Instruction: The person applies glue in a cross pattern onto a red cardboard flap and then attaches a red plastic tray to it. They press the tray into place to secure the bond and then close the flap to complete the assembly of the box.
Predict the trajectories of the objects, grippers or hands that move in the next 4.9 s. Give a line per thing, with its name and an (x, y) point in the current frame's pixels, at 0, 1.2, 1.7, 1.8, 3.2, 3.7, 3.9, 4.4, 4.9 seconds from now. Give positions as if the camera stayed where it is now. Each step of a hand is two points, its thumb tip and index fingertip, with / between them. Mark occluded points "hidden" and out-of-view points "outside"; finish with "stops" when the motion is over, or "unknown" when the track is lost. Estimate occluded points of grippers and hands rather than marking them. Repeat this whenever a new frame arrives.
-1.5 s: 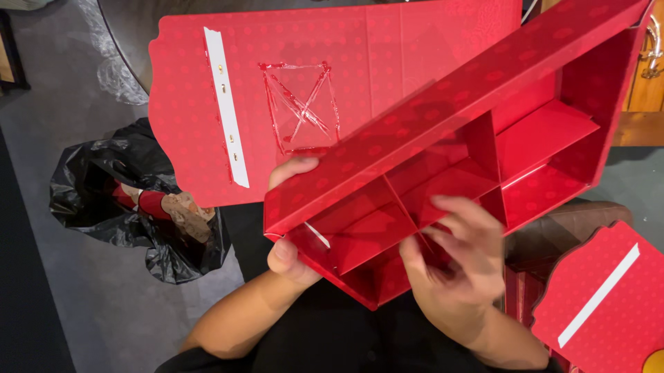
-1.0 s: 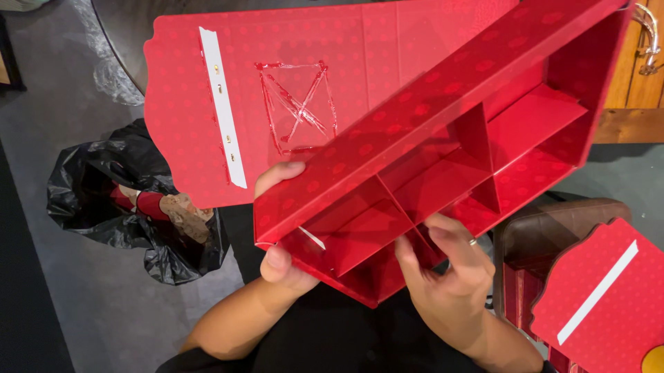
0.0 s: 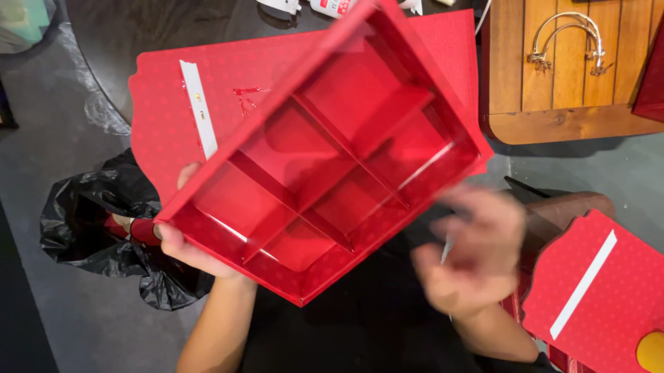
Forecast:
red six-compartment tray: (327, 166) (372, 221) (374, 229) (371, 229) (356, 157) (382, 148) (393, 154) (381, 156) (343, 164)
left hand: (161, 222)/(206, 170) (313, 243)/(288, 183) (319, 246)/(296, 188) (317, 254)/(295, 196) (311, 197)/(287, 147) (287, 63)/(278, 44) outside (284, 88)/(280, 69) (304, 215)/(279, 162)
right hand: (406, 242)/(438, 215) (437, 191)/(454, 143) (434, 217)/(443, 179) (434, 222)/(440, 186) (404, 183)/(417, 138) (407, 189)/(438, 142) (414, 193)/(451, 144) (408, 194)/(441, 147) (375, 195)/(400, 142)

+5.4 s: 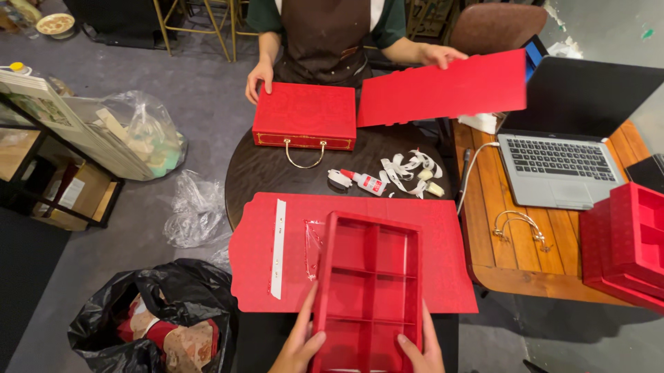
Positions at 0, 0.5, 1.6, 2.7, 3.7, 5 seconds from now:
red six-compartment tray: (369, 295) (340, 295) (428, 307) (395, 297) (372, 284) (374, 288)
left hand: (325, 335)/(317, 286) (301, 337)/(286, 293) (359, 160)/(368, 136) (264, 325)/(263, 297) (254, 322)/(257, 301) (333, 154)/(333, 143)
right hand: (395, 329)/(417, 288) (373, 329)/(390, 288) (435, 346)/(474, 311) (416, 340)/(444, 302) (398, 322)/(421, 282) (395, 318)/(422, 275)

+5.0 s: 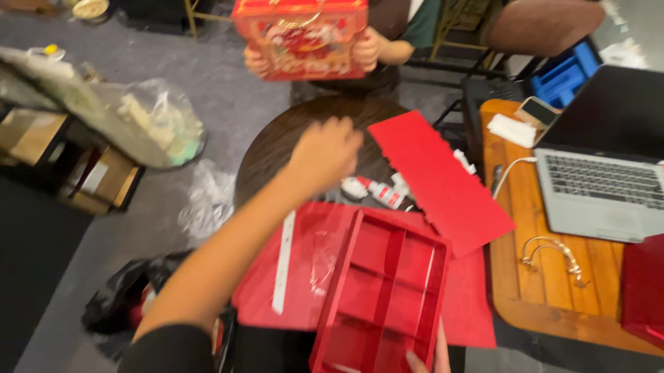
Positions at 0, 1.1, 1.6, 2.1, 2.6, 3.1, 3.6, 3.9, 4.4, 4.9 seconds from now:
red six-compartment tray: (384, 300) hidden (430, 292) (363, 302) (416, 316) (414, 320) (383, 307) (386, 322) (444, 311) (409, 307)
left hand: (350, 158)/(350, 147) (357, 38)/outside (349, 203)/(361, 182) (304, 327)/(312, 292) (363, 293)/(359, 261) (361, 158)/(343, 140) (311, 296)/(317, 274) (336, 345)/(332, 300) (277, 342)/(291, 335) (248, 308)/(263, 306)

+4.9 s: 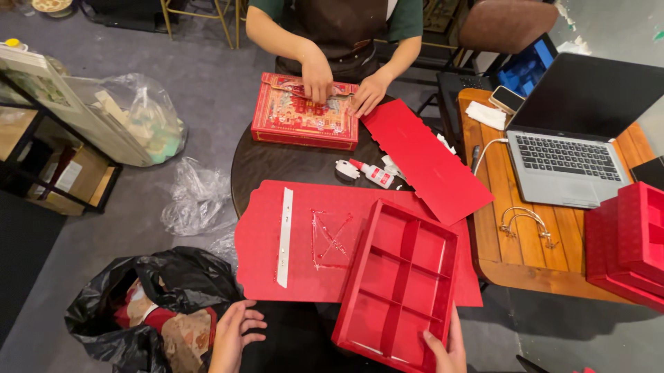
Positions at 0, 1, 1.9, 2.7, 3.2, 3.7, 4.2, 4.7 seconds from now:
red six-compartment tray: (399, 286) (420, 271) (397, 257) (386, 267) (375, 231) (370, 231) (338, 238) (287, 254)
red cardboard box cover with scalloped flap: (342, 243) (339, 241) (318, 242) stops
left hand: (243, 298)/(257, 296) (256, 298)/(262, 290) (300, 337)/(291, 306) (339, 326)/(322, 275) (340, 317)/(313, 268) (310, 333)/(298, 297) (320, 328)/(329, 307) (263, 356)/(275, 336)
right hand: (424, 327)/(449, 291) (445, 318)/(465, 285) (432, 300)/(446, 265) (385, 366)/(399, 319) (391, 318)/(386, 305) (383, 315)/(382, 304) (403, 333)/(419, 323) (464, 301)/(485, 297)

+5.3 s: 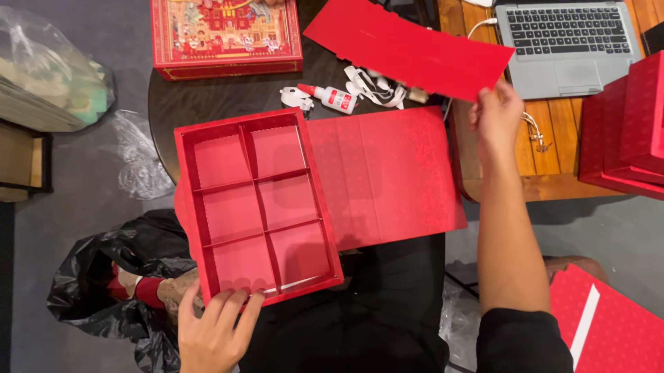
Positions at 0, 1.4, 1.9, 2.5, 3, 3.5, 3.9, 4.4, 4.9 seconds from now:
red six-compartment tray: (259, 207) (277, 206) (285, 204) (331, 115) (390, 78) (393, 109) stops
red cardboard box cover with scalloped flap: (348, 181) (353, 189) (356, 185) (355, 224) (370, 211) (356, 222) (359, 232) (319, 226) (319, 221)
flat red card sheet with notched edges: (409, 50) (467, 92) stops
left hand: (248, 312)/(254, 290) (259, 304)/(263, 289) (264, 298)/(268, 288) (267, 183)/(275, 174) (326, 90)/(342, 76) (351, 295)/(359, 272) (352, 302)/(359, 283) (352, 301)/(360, 285) (359, 302)/(371, 285)
right hand: (477, 86)/(487, 78) (371, 264)/(371, 264) (374, 268)/(382, 263) (381, 265)/(384, 264) (379, 273)/(381, 275) (389, 278)/(393, 273) (390, 299)/(396, 289) (375, 305)/(382, 286) (379, 290)/(387, 272)

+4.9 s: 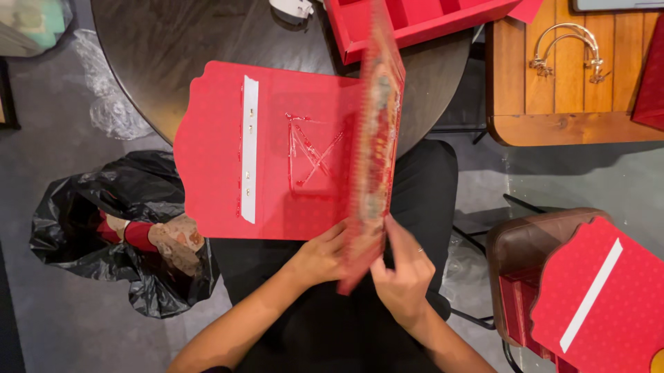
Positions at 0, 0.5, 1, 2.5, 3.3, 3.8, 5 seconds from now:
red six-compartment tray: (425, 19) (425, 19) outside (318, 138) (324, 153) (323, 150) (333, 155)
red cardboard box cover with scalloped flap: (322, 155) (371, 161) (364, 165) (388, 149) (382, 151) (380, 152) (388, 149)
left hand: (359, 250)/(374, 234) (363, 205)/(359, 192) (353, 81)/(343, 67) (345, 222)/(349, 188) (336, 236)/(354, 196) (332, 235)/(351, 197) (334, 246)/(329, 204)
right hand: (382, 240)/(392, 221) (408, 217)/(422, 204) (403, 215)/(431, 198) (392, 206)/(402, 189) (384, 212)/(395, 195) (378, 214)/(389, 195) (389, 211)/(407, 192)

